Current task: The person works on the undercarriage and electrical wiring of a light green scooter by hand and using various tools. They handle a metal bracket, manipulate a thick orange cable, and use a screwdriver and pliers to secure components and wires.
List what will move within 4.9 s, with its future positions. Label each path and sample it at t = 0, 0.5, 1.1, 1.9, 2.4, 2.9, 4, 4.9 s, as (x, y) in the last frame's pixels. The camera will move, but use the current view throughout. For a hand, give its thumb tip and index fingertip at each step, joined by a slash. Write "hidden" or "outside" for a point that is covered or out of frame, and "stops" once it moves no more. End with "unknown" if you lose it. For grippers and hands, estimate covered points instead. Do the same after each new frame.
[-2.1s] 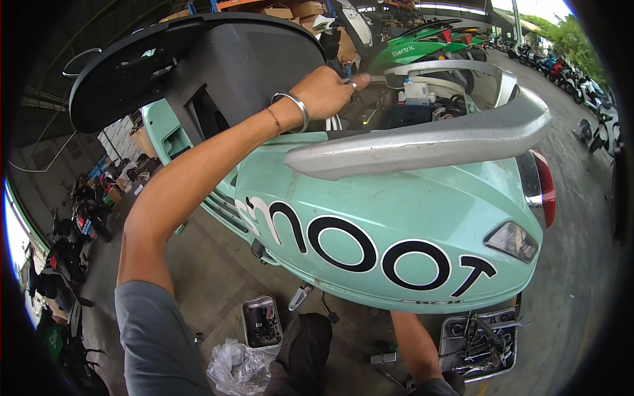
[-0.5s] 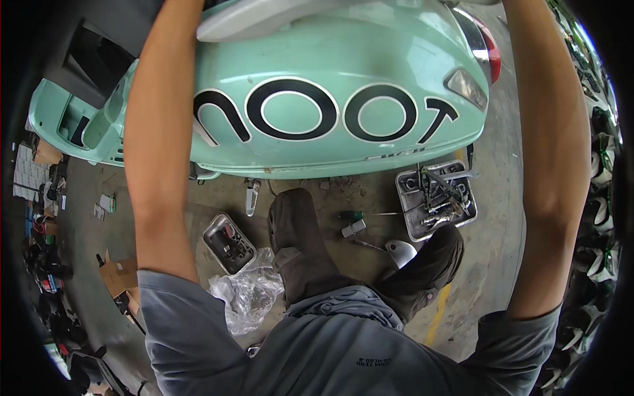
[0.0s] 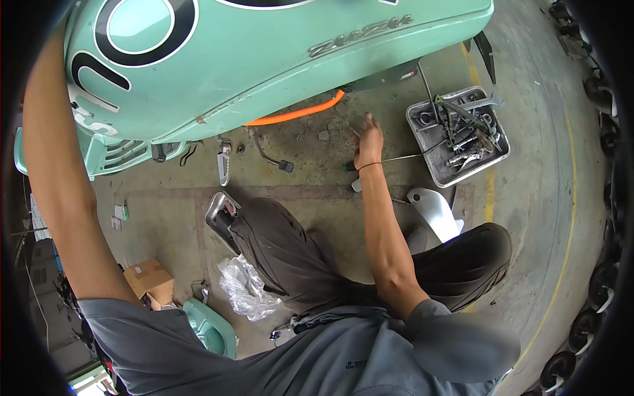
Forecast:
orange corrugated cable: (295, 115) (276, 120) (309, 81) (309, 74) (300, 87) (277, 100) (273, 108) (300, 89)
right hand: (381, 114)/(375, 109) (336, 99)/(324, 97) (338, 95)/(327, 96) (333, 98)/(344, 72) (330, 92)/(342, 73) (331, 93)/(343, 73) (330, 93)/(343, 75) (332, 99)/(348, 77)

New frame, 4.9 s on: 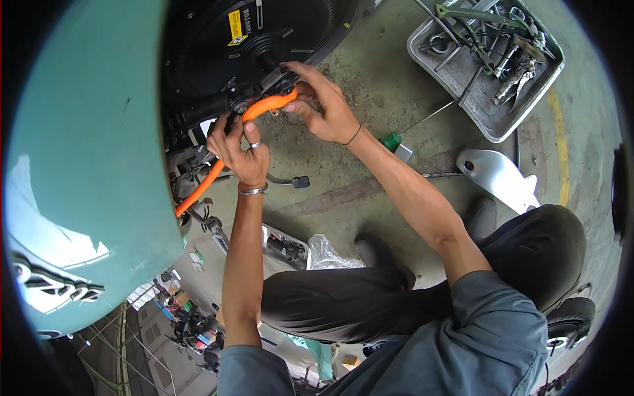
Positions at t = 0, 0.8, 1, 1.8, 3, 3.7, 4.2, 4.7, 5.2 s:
orange corrugated cable: (244, 119) (240, 116) (247, 112) (247, 105) stops
black zip tie: hidden hidden hidden hidden hidden hidden (384, 121) (313, 130) (317, 119)
left hand: (251, 120)/(241, 117) (244, 115)/(229, 103) (250, 114)/(236, 99) (251, 107)/(237, 94) (251, 107)/(238, 95) (254, 105)/(240, 92) (256, 104)/(241, 89) (258, 103)/(235, 89) (261, 103)/(230, 88)
right hand: (286, 106)/(286, 64) (283, 106)/(283, 65) (290, 104)/(291, 62) (263, 102)/(262, 67) (479, 33)/(480, 24) (497, 14)/(501, 11) (380, 127)/(383, 118) (306, 129)/(309, 123) (311, 121)/(313, 115)

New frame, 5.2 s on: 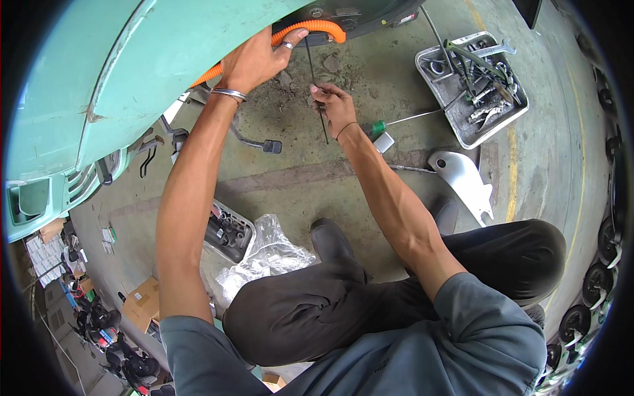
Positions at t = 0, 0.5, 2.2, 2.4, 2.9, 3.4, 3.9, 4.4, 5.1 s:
black zip tie: (316, 89) (308, 66) (313, 41) (311, 38) (309, 35) (309, 32) (314, 38) (319, 57) (316, 57)
left hand: (302, 36)/(275, 14) (302, 36)/(275, 9) (289, 41)/(296, 23) (289, 42)/(296, 21) (288, 44)/(296, 22) (289, 47)/(299, 25) (300, 38)/(295, 24) (301, 37)/(293, 26) (304, 34)/(299, 22)
right hand: (311, 88)/(311, 86) (298, 46)/(298, 43) (315, 60)/(315, 58) (313, 56)/(310, 56) (311, 48)/(301, 53) (308, 43)/(309, 43) (318, 56)/(321, 55) (327, 82)/(328, 79) (320, 75)/(316, 89)

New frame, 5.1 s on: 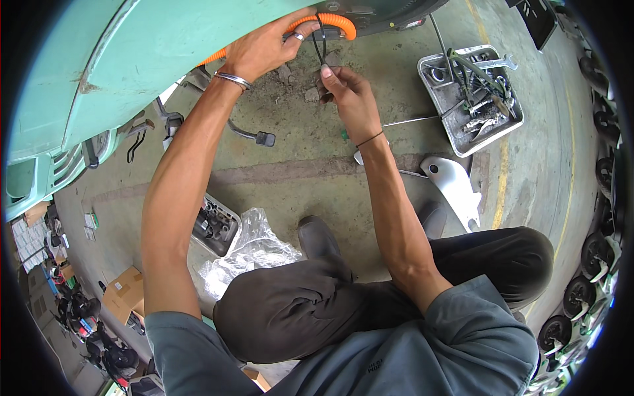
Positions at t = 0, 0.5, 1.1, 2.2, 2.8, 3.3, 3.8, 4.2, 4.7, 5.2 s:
orange corrugated cable: (298, 23) (298, 21) (298, 21) (303, 22) (301, 24) (299, 23) (323, 19) (320, 21) (266, 37) (273, 37)
black zip tie: (322, 51) (327, 60) (326, 59) (318, 41) (315, 43) (316, 38) (320, 41) (313, 46) (314, 38) (317, 30)
left hand: (315, 27)/(311, 14) (315, 27)/(309, 9) (303, 30)/(297, 18) (305, 34)/(299, 22) (303, 36)/(302, 21) (300, 32)/(305, 12) (286, 35)/(310, 14) (290, 33)/(315, 11) (301, 31)/(294, 55) (290, 15)/(311, 20)
right hand: (325, 70)/(318, 84) (331, 88)/(330, 98) (333, 105)/(334, 110) (318, 47)/(307, 58) (317, 50)/(311, 55) (316, 48)/(310, 48) (323, 56)/(312, 58) (317, 62)/(305, 65) (356, 21)/(330, 51) (342, 16)/(317, 26)

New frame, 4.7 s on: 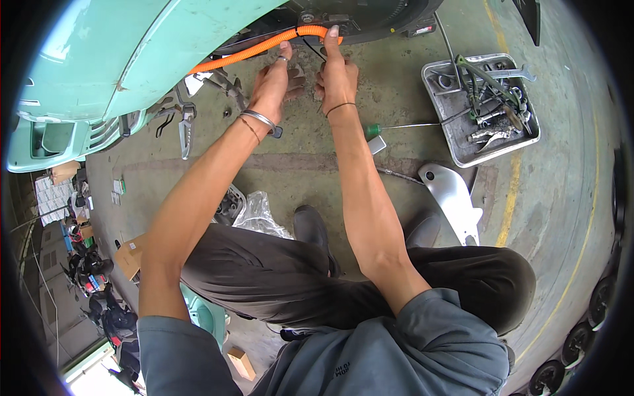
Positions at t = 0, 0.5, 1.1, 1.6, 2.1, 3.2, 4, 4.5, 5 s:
orange corrugated cable: (266, 46) (274, 43) (262, 47) (256, 49) (256, 47) (246, 54) (260, 46) (265, 45) (265, 45)
black zip tie: (308, 46) (312, 38) (297, 36) (298, 45) (295, 38) (292, 43) (293, 74) (308, 48) (321, 29)
dark-handled cutting pliers: hidden hidden hidden hidden hidden hidden hidden (488, 99) (437, 130)
left hand: (291, 40)/(294, 60) (284, 27)/(308, 29) (290, 25)/(296, 30) (284, 26)/(287, 24) (287, 24)/(290, 35) (275, 25)/(286, 24) (293, 25)/(306, 30) (310, 64)/(315, 65) (320, 38)/(330, 39)
right hand: (336, 29)/(321, 57) (326, 24)/(309, 35) (325, 28)/(310, 45) (305, 51)/(303, 61) (295, 46)/(291, 54) (302, 51)/(297, 55) (402, 76)/(407, 76) (484, 101)/(492, 103) (454, 113)/(441, 111)

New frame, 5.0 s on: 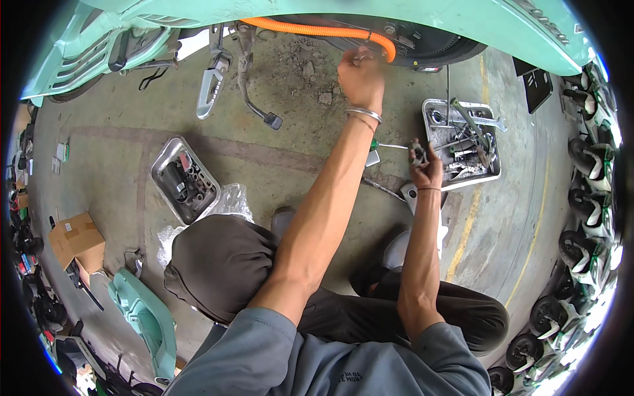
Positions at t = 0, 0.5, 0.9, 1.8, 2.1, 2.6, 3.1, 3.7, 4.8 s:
dark-handled cutting pliers: (419, 155) (351, 132) (385, 68) (379, 55) (374, 55) (367, 55) (355, 97) (309, 185) (309, 185)
left hand: (364, 49)/(368, 53) (354, 46)/(357, 59) (356, 48)/(360, 59) (356, 47)/(363, 57) (358, 47)/(366, 58) (359, 50)/(365, 59) (330, 73)/(330, 78) (257, 36)/(254, 28) (271, 14)/(273, 24)
right hand: (432, 144)/(420, 140) (364, 119)/(360, 111) (399, 82)/(401, 73) (396, 68)/(402, 63) (395, 67)/(403, 61) (387, 73)/(405, 68) (358, 114)/(385, 112) (313, 125)/(317, 120) (348, 37)/(347, 16)

